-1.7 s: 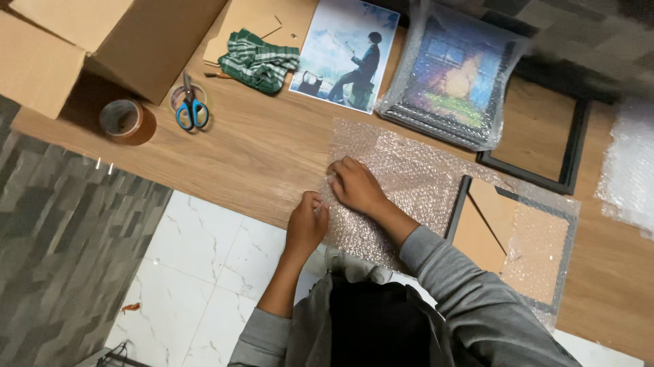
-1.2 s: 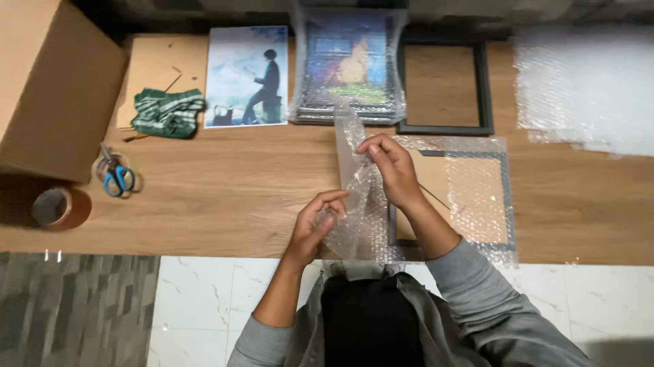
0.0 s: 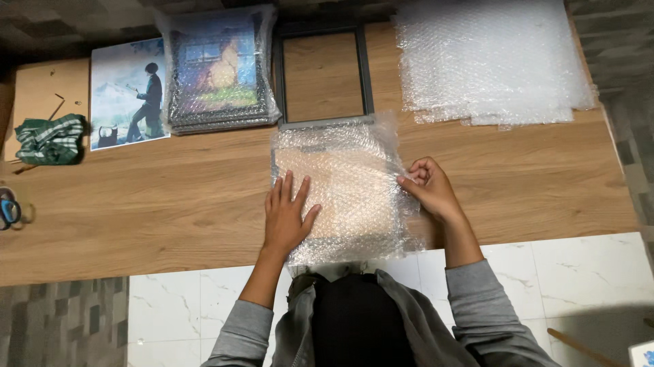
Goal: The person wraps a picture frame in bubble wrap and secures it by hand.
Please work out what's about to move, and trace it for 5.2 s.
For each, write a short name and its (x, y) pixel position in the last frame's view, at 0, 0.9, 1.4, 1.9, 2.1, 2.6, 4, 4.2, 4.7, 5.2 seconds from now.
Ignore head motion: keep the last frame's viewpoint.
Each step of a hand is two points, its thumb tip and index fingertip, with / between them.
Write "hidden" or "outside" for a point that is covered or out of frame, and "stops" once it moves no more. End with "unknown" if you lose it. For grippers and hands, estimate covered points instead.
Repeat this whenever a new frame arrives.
black picture frame with purple artwork: (337, 198) (335, 193) (335, 196) (337, 193) (331, 186) (272, 177) (217, 200) (217, 200) (220, 203) (222, 213)
clear bubble wrap sheet: (342, 192) (340, 190) (339, 193) (342, 189) (336, 184) (268, 178) (211, 208) (210, 207) (213, 211) (216, 215)
left hand: (320, 207)/(308, 178) (365, 217)/(351, 179) (365, 218)/(351, 181) (364, 221)/(351, 181) (349, 223)/(340, 184) (246, 223)/(251, 183) (142, 224)/(136, 210) (143, 226)/(131, 212) (149, 227)/(138, 218) (153, 262)/(142, 262)
right hand: (401, 179)/(412, 169) (396, 192)/(403, 180) (389, 186)/(399, 181) (393, 180)/(399, 177) (380, 173)/(387, 167) (262, 158)/(275, 144) (147, 225)/(128, 211) (147, 226)/(129, 212) (148, 228)/(130, 214) (148, 213)/(142, 214)

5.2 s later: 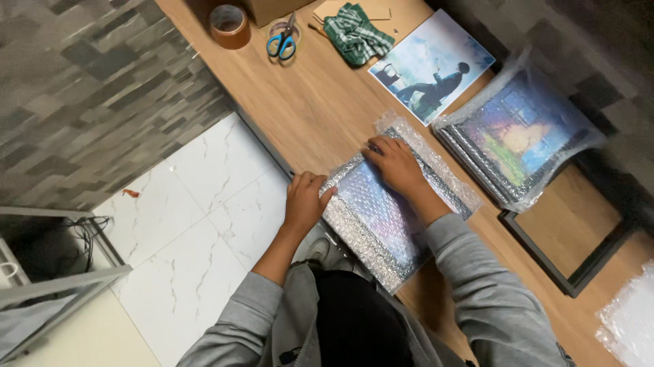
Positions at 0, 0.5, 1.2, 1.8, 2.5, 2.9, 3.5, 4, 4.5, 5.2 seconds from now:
black picture frame with purple artwork: (390, 206) (390, 208) (399, 198) (397, 199) (402, 199) (401, 188) (401, 188) (401, 188) (401, 188) (399, 202)
clear bubble wrap sheet: (390, 206) (390, 208) (394, 200) (394, 189) (393, 191) (390, 176) (390, 176) (390, 176) (390, 176) (395, 194)
small strip of clear tape: (196, 53) (196, 53) (196, 53) (196, 53) (196, 53) (196, 53) (203, 60) (200, 50) (310, 108) (352, 147)
left hand: (334, 192)/(325, 181) (329, 190)/(317, 186) (353, 168)/(360, 149) (356, 155)/(367, 141) (277, 106)/(277, 104) (202, 81)/(205, 81) (201, 62)/(206, 68) (202, 50)/(205, 52) (309, 107)/(311, 108) (350, 152)/(350, 147)
right hand: (371, 160)/(364, 154) (367, 172)/(357, 157) (364, 165)/(362, 152) (362, 153)/(370, 143) (360, 153)/(361, 143) (277, 116)/(274, 111) (218, 91)/(223, 84) (223, 89)/(228, 81) (314, 114)/(317, 112) (356, 164)/(377, 144)

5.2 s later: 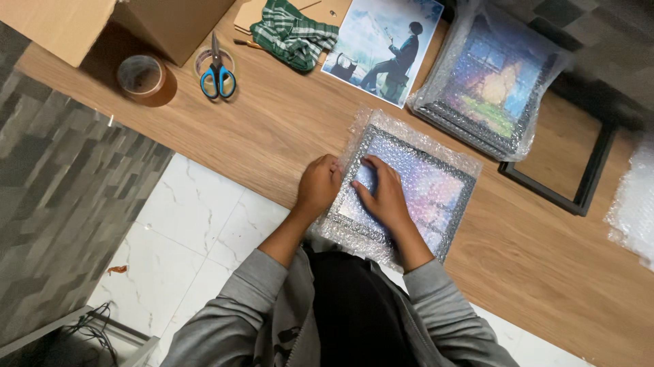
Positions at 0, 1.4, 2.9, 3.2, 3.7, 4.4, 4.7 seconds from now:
small strip of clear tape: (340, 166) (362, 165) (355, 162) (357, 164) (359, 166) (363, 168) hidden
left hand: (339, 170)/(337, 165) (353, 178)/(361, 160) (349, 179)/(361, 157) (349, 179)/(360, 157) (350, 179)/(361, 158) (352, 178)/(360, 173) (383, 162)/(386, 155)
right hand: (355, 186)/(367, 158) (369, 167)/(366, 172) (357, 165)/(364, 177) (361, 167)/(365, 177) (367, 172)/(375, 183) (372, 173)/(378, 183) (437, 173)/(443, 168)

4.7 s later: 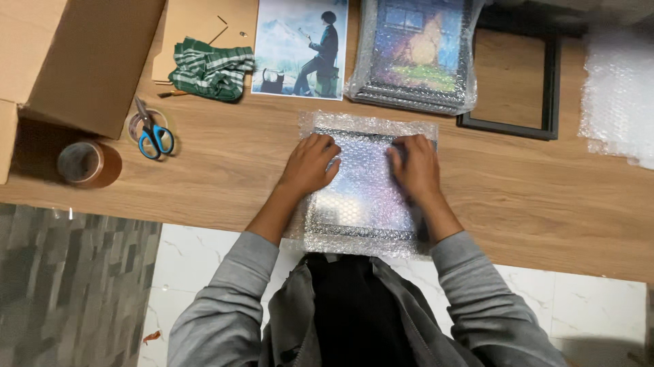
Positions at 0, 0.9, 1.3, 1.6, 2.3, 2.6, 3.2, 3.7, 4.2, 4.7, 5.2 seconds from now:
left hand: (336, 160)/(336, 153) (361, 143)/(364, 135) (366, 139)/(365, 136) (366, 142)/(367, 137) (370, 141)/(366, 138) (372, 140)/(374, 130) (369, 142)/(371, 137) (368, 141)/(371, 138) (346, 133)/(354, 117) (317, 138)/(327, 133) (363, 157)/(369, 133)
right hand: (391, 152)/(395, 145) (398, 134)/(402, 132) (395, 134)/(388, 121) (396, 135)/(388, 124) (403, 137)/(386, 132) (403, 145)/(390, 135) (425, 146)/(424, 139) (400, 139)/(403, 133) (383, 151)/(375, 141) stops

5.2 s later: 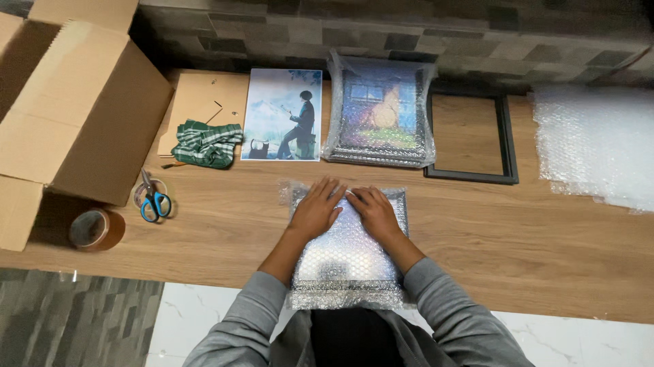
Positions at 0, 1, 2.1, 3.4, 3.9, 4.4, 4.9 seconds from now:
black picture frame with purple artwork: (348, 241) (352, 241) (350, 237) (342, 220) stops
clear bubble wrap sheet: (348, 245) (352, 247) (349, 241) (337, 220) stops
small strip of clear tape: (75, 275) (75, 275) (75, 275) (75, 275) (75, 275) (77, 276) (130, 243)
left hand: (339, 210)/(343, 188) (346, 214)/(347, 193) (342, 212)/(342, 192) (199, 255)/(199, 254) (84, 296)/(93, 293) (78, 280)/(90, 278) (127, 245)/(133, 243)
right hand: (357, 205)/(347, 197) (376, 202)/(370, 193) (359, 201)/(349, 193) (220, 263)/(207, 252) (106, 289)/(108, 286) (104, 292)/(108, 287) (138, 239)/(139, 232)

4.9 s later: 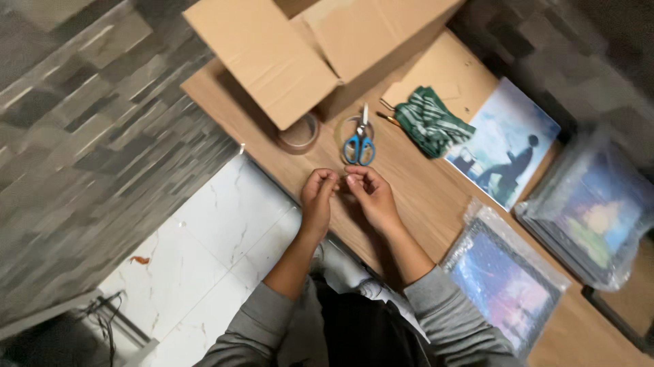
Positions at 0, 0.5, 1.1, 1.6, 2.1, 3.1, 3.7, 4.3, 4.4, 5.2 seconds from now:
clear bubble wrap sheet: (493, 285) (493, 285) (493, 299) (499, 301) (494, 298) (490, 302) (487, 299) stops
small strip of clear tape: (342, 177) (508, 251) (563, 259) (574, 247) (571, 244) (557, 268) (577, 295) (540, 270) (539, 269) (535, 268)
left hand: (333, 174)/(335, 175) (496, 244)/(494, 233) (515, 256)/(519, 254) (518, 261)/(518, 258) (515, 261)/(520, 258) (518, 263)/(526, 261) (519, 267)/(525, 267) (512, 266)/(520, 261) (512, 267)/(520, 262) (511, 269)/(525, 265)
right hand: (349, 178)/(347, 169) (509, 252)/(510, 249) (561, 278)/(562, 257) (573, 276)/(566, 245) (555, 274)/(567, 244) (547, 292)/(554, 270) (569, 312)/(573, 295) (550, 276)/(552, 272) (547, 272)/(547, 271) (532, 269)/(533, 268)

